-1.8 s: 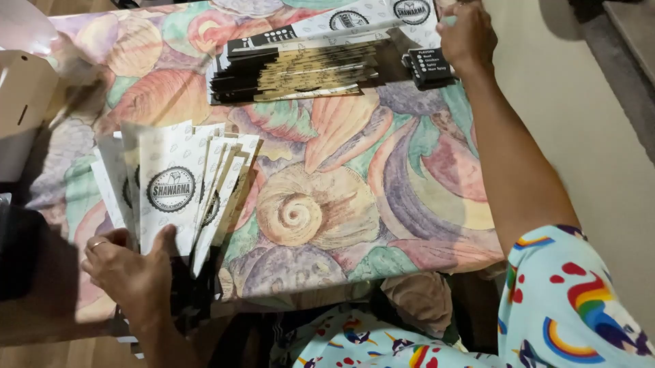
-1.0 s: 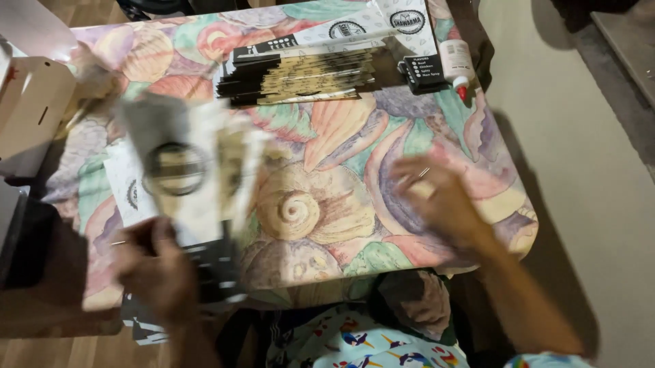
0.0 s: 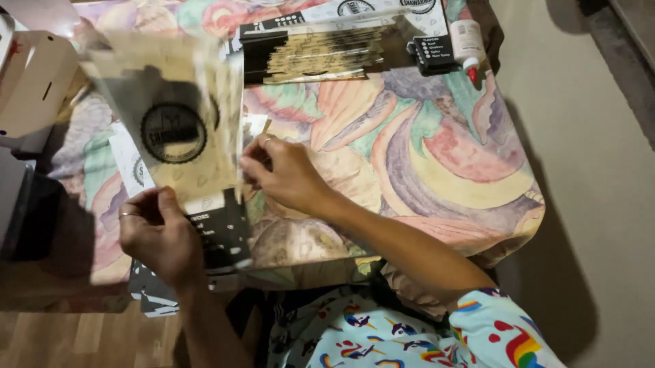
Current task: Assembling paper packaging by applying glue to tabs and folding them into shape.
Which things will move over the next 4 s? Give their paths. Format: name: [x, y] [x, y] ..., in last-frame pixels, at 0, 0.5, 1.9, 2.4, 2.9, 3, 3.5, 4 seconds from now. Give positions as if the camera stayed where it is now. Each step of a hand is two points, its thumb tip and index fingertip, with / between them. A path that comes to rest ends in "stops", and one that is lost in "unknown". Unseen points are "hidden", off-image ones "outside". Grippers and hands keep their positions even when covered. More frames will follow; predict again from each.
black and white shawarma paper sleeve: [179, 158] [298, 155] [395, 155] stops
left hand: [166, 188]/[158, 196] [278, 180]/[261, 180] [412, 234]/[408, 233] [407, 227]/[406, 229] [395, 230]/[400, 214] [390, 236]/[398, 213] [404, 234]/[397, 209] [393, 238]/[392, 208]
right hand: [238, 168]/[243, 164] [331, 192]/[334, 176] [421, 231]/[420, 228] [415, 228]/[420, 226] [408, 209]/[427, 199] [398, 212]/[428, 201] [408, 227]/[420, 205] [423, 233]/[419, 209]

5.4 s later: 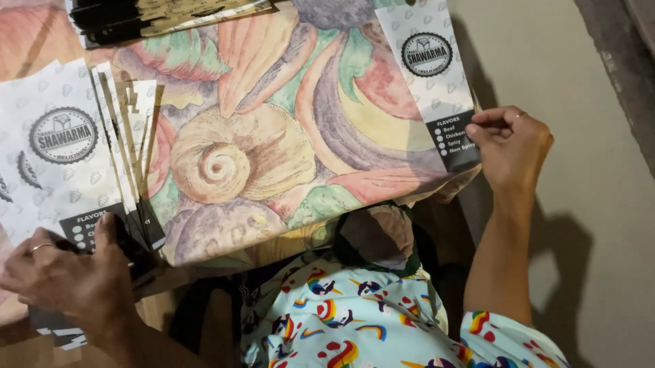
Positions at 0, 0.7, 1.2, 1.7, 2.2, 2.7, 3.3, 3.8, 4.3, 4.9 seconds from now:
black and white shawarma paper sleeve: [78, 169] [200, 135] [301, 118] [308, 113] [361, 101] [355, 101] stops
black and white shawarma paper sleeve: hidden hidden [252, 96] [270, 113] [291, 115] [296, 116] stops
left hand: [106, 216]/[43, 235] [186, 181]/[150, 174] [284, 167]/[270, 158] [315, 166]/[298, 187] [292, 170]/[279, 189] [387, 197]/[381, 186] [381, 185]/[379, 187] [369, 189]/[372, 185] [367, 191]/[369, 174] [368, 192]/[372, 178]
right hand: [469, 128]/[475, 119] [427, 141]/[429, 139] [340, 174]/[350, 144] [348, 168]/[354, 149] [388, 142]/[396, 132] [389, 188]/[386, 181] [388, 181]/[393, 180] [404, 178]/[396, 174] [392, 167]/[396, 142] [379, 168]/[402, 138]

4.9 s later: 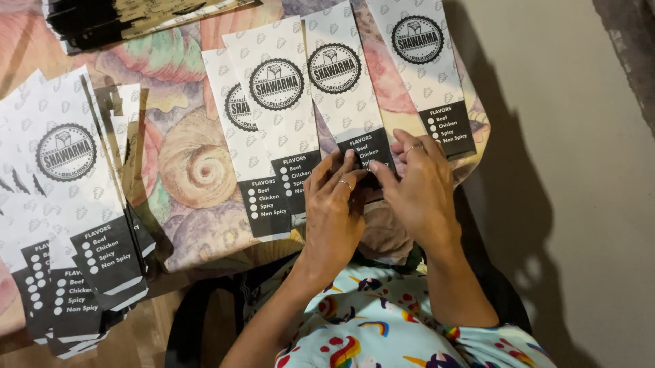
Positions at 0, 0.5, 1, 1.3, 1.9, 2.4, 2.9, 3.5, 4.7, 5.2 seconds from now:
black and white shawarma paper sleeve: [345, 99] [344, 97] [353, 90] [372, 85] [377, 83] [383, 80] stops
left hand: [361, 192]/[364, 177] [375, 183]/[380, 169] [370, 186]/[379, 161] [387, 178]/[400, 158] [405, 174]/[388, 146] [409, 172]/[398, 150] [313, 189]/[310, 170] [305, 212]/[298, 200] [310, 191]/[303, 175] [314, 212]/[309, 203]
right hand: [372, 166]/[395, 134] [380, 152]/[390, 132] [386, 150]/[395, 135] [408, 140]/[417, 134] [441, 135]/[476, 121] [443, 135]/[475, 121] [380, 170]/[393, 155] [314, 212]/[312, 205] [324, 210]/[320, 192] [320, 211]/[319, 206]

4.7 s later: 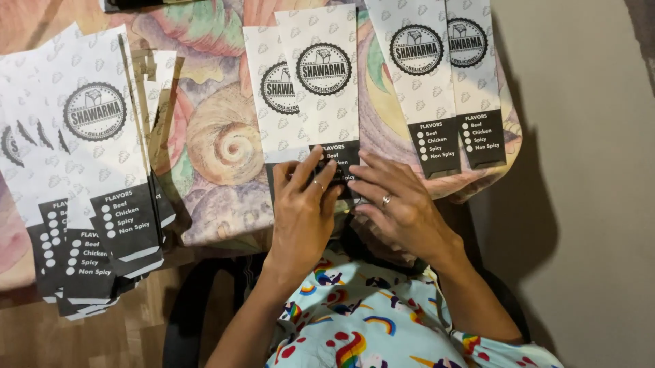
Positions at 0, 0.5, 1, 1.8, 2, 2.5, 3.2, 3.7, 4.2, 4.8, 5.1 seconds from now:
black and white shawarma paper sleeve: [329, 104] [327, 105] [328, 105] [325, 108] [325, 108] [324, 108] [327, 108] [359, 106] [352, 101] [371, 94] [369, 94]
left hand: [337, 183]/[333, 166] [341, 205]/[336, 195] [341, 203]/[336, 198] [342, 199]/[335, 203] [342, 196]/[335, 203] [331, 194]/[332, 197] [325, 205]/[329, 177] [349, 194]/[348, 171] [352, 207]/[354, 165] [307, 181]/[264, 152] [302, 177]/[246, 134]
right hand: [352, 204]/[349, 186] [349, 205]/[349, 199] [349, 200]/[348, 198] [350, 197]/[352, 196] [350, 195]/[353, 196] [361, 188]/[357, 187] [341, 183]/[360, 161] [359, 176]/[385, 134] [364, 156]/[377, 115] [391, 140]/[399, 121] [386, 140]/[400, 126]

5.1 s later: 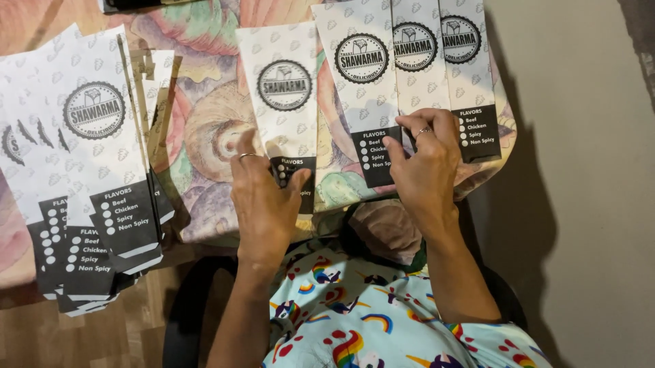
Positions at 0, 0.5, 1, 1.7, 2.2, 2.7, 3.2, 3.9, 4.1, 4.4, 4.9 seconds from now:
black and white shawarma paper sleeve: [288, 117] [311, 93] [320, 100] [329, 103] stops
left hand: [302, 173]/[247, 131] [323, 145]/[309, 127] [333, 152]/[317, 111] [335, 153]/[304, 115] [334, 164]/[324, 154] [345, 194]/[339, 197] [340, 190]/[332, 199] [345, 194]/[341, 189] [345, 194]/[341, 187] [348, 189]/[343, 191] [354, 188]/[345, 194]
right hand: [386, 136]/[399, 121] [354, 151]/[361, 128] [352, 153]/[355, 144] [353, 191]/[355, 188] [355, 194]/[354, 195] [352, 193]/[355, 193] [353, 187]/[360, 191] [383, 175]/[383, 168] [378, 178]/[379, 174] [389, 176]/[392, 176] [391, 176]/[400, 175]

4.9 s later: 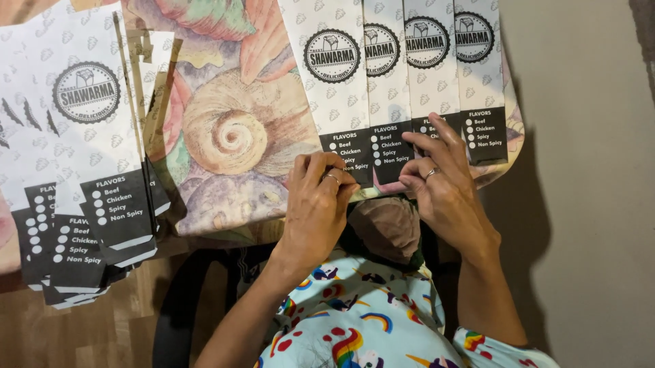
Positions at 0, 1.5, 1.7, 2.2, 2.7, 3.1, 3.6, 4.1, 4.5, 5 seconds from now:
black and white shawarma paper sleeve: [96, 132] [226, 81] [283, 94] [276, 100] stops
left hand: [357, 184]/[348, 189] [234, 144]/[218, 127] [291, 143]/[287, 128] [298, 154]/[285, 134] [290, 170]/[281, 168] [299, 199]/[296, 198] [296, 191]/[292, 201] [280, 202]/[286, 198] [143, 176]/[74, 185] [107, 180]/[62, 192]
right hand: [396, 173]/[405, 172] [353, 180]/[354, 170] [340, 172]/[341, 162] [307, 199]/[303, 192] [305, 196]/[303, 196] [303, 198]/[306, 198] [305, 189]/[315, 191] [315, 192]/[312, 189] stops

